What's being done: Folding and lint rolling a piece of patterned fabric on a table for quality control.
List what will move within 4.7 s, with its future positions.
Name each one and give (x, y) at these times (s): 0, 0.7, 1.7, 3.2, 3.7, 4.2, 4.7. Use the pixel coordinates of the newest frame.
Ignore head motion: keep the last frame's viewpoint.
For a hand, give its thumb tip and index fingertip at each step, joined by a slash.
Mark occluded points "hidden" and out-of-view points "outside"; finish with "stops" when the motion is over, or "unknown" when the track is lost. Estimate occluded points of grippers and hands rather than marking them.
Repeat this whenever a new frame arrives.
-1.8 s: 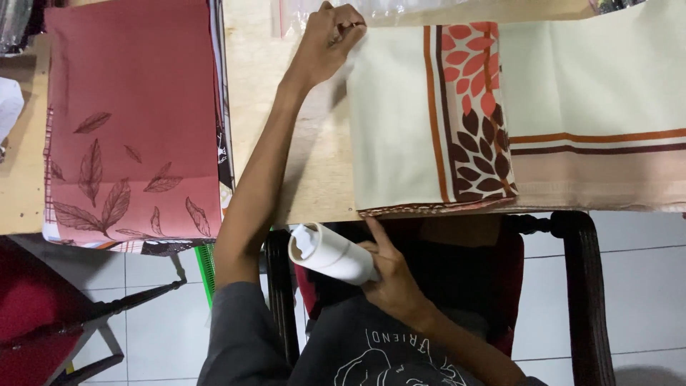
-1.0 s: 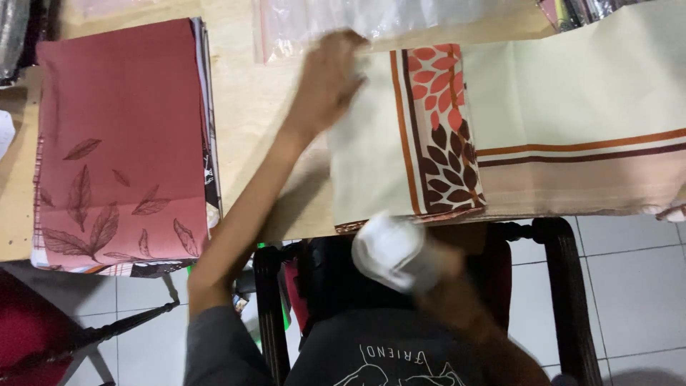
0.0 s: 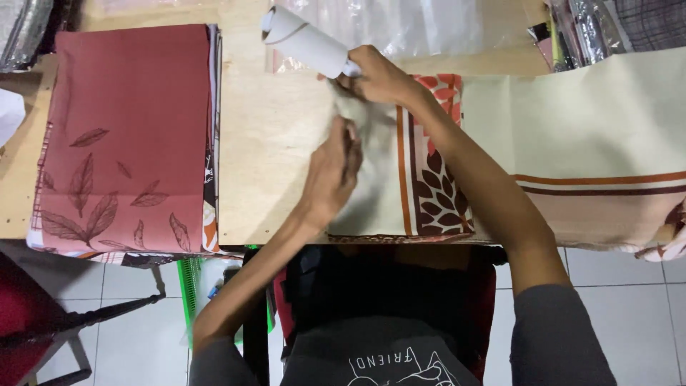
white lint roller: (311, 47) hidden (365, 96) (487, 22) (417, 57) (372, 99) (284, 24)
cream fabric with leaf pattern and stripes: (504, 159) (522, 153) (515, 156) (534, 142) (513, 149) (475, 153) (428, 158)
left hand: (351, 144)/(359, 130) (362, 217)/(389, 177) (414, 264)/(442, 221) outside/(310, 5) outside outside/(164, 4) (309, 148)/(290, 108)

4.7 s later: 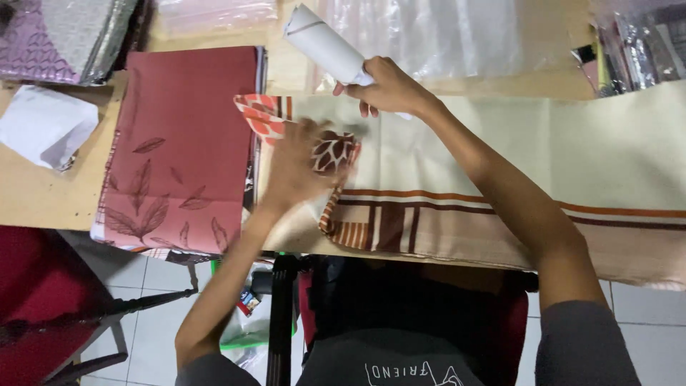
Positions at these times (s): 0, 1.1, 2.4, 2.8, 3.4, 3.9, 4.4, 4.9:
white lint roller: (328, 47) (213, 73) (459, 15) (482, 32) (454, 57) (447, 61) (447, 55) (385, 116)
cream fabric with leaf pattern and stripes: (461, 177) (424, 178) (517, 174) (524, 180) (521, 180) (522, 178) (523, 179) (532, 187)
left hand: (344, 162)/(328, 124) (210, 218)/(205, 210) (435, 224)/(459, 225) (467, 239)/(487, 236) (467, 235)/(490, 234) (486, 236)/(486, 238) (477, 244)/(483, 217) (428, 253)/(448, 207)
right hand: (346, 92)/(338, 96) (260, 104)/(251, 107) (434, 42)/(440, 35) (455, 92)/(480, 91) (465, 103)/(479, 87) (469, 92)/(476, 94) (469, 89)/(476, 82) (426, 129)/(420, 112)

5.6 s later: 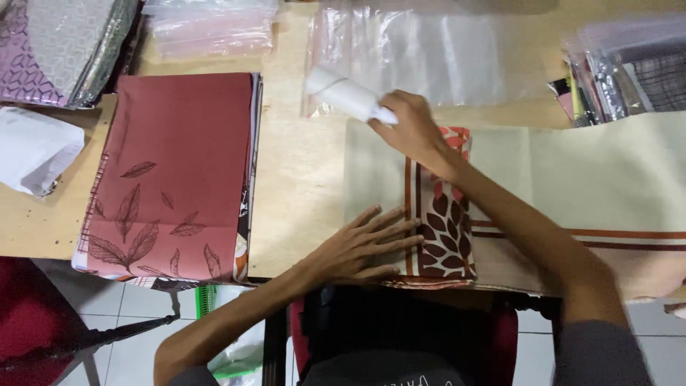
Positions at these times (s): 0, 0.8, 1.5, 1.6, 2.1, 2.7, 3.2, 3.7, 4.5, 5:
white lint roller: (346, 95) (370, 97) (373, 98) (405, 72) (482, 101) (568, 61) (630, 51) (655, 66) (501, 76) (485, 67)
clear plastic zip bag: (413, 59) (413, 59) (413, 59) (413, 59) (413, 59) (413, 59) (422, 63) (393, 198) (408, 197) (414, 185)
left hand: (401, 272)/(425, 240) (398, 292)/(425, 262) (397, 290)/(422, 263) (393, 258)/(410, 244) (435, 122)/(435, 93) (454, 111)/(464, 89) (444, 74)/(445, 75) (347, 141)/(360, 155) (343, 152)/(349, 142) (350, 155)/(348, 148)
right hand: (372, 124)/(379, 116) (398, 119)/(399, 108) (405, 119)/(405, 104) (433, 106)/(436, 92) (499, 142)/(503, 147) (557, 106)/(550, 115) (592, 101)/(581, 102) (581, 97)/(588, 114) (481, 130)/(495, 129) (475, 118)/(482, 110)

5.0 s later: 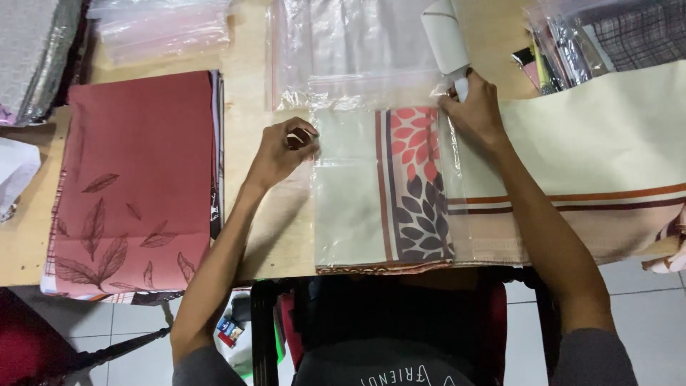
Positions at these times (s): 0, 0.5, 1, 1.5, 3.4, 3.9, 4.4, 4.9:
white lint roller: (447, 43) (453, 60) (456, 67) (462, 67) hidden (462, 115) (473, 157) (483, 153)
cream fabric with leaf pattern and stripes: (493, 180) (493, 180) (493, 180) (493, 180) (493, 180) (504, 180) stops
clear plastic zip bag: (388, 172) (384, 172) (385, 172) (390, 173) hidden (375, 42) stops
left hand: (319, 146)/(316, 139) (315, 150)/(317, 139) (317, 153)/(317, 137) (323, 167)/(322, 148) (337, 92)/(331, 90) (399, 105)/(422, 86) (414, 127)/(412, 125) (418, 95)/(431, 99)

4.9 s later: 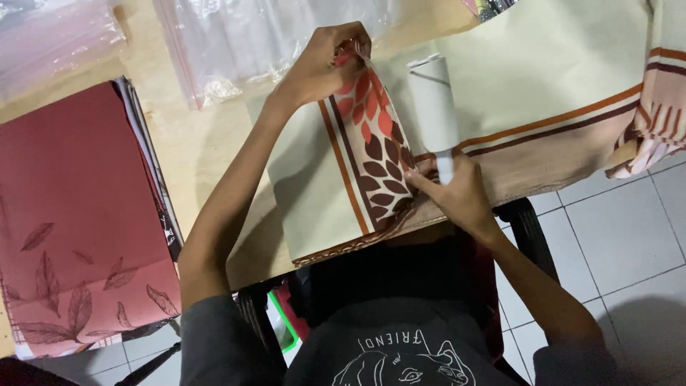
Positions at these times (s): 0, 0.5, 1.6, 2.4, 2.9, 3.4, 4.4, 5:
white lint roller: (434, 107) (459, 112) (456, 110) (461, 108) (467, 83) (471, 87) (269, 94) (304, 148)
cream fabric with leaf pattern and stripes: (466, 127) (481, 121) (433, 130) (430, 130) (432, 135) (435, 129) (453, 125) (453, 125)
left hand: (349, 61)/(364, 62) (370, 63)/(378, 62) (342, 241)/(299, 214) (324, 250)/(313, 234) (307, 259)/(310, 240) (307, 238)/(314, 224) (337, 246)/(342, 215) (321, 260)/(343, 217)
right hand: (408, 177)/(420, 178) (427, 181)/(437, 179) (433, 177)/(446, 176) (436, 175)/(452, 170) (437, 151)/(459, 148) (445, 163)/(455, 163) (307, 95)/(303, 80) (343, 143)/(336, 126)

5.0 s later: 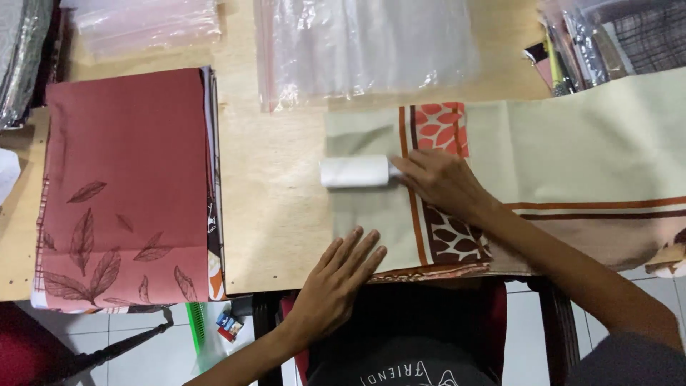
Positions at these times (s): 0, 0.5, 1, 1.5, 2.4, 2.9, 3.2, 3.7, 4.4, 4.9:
white lint roller: (358, 172) (428, 66) (412, 101) (314, 186) (214, 173) (179, 130) (414, 102) (577, 191) outside outside
cream fabric with leaf pattern and stripes: (506, 184) (506, 184) (506, 184) (501, 187) (438, 192) (408, 196) (413, 193) (427, 203) (425, 195) (427, 183)
left hand: (351, 284)/(385, 248) (411, 263)/(423, 219) (447, 296)/(483, 265) (347, 237)/(319, 212) (263, 239)/(261, 227) (286, 240)/(283, 231) (351, 284)/(362, 261) (355, 277)/(368, 266) (675, 196)/outside (625, 187)/outside
right hand: (397, 176)/(394, 158) (459, 106)/(462, 95) (449, 112)/(453, 101) (356, 156)/(341, 161) (261, 147)/(265, 153) (241, 140)/(226, 136) (415, 155)/(440, 145) (544, 224)/(588, 233) (680, 217)/outside (678, 223)/outside

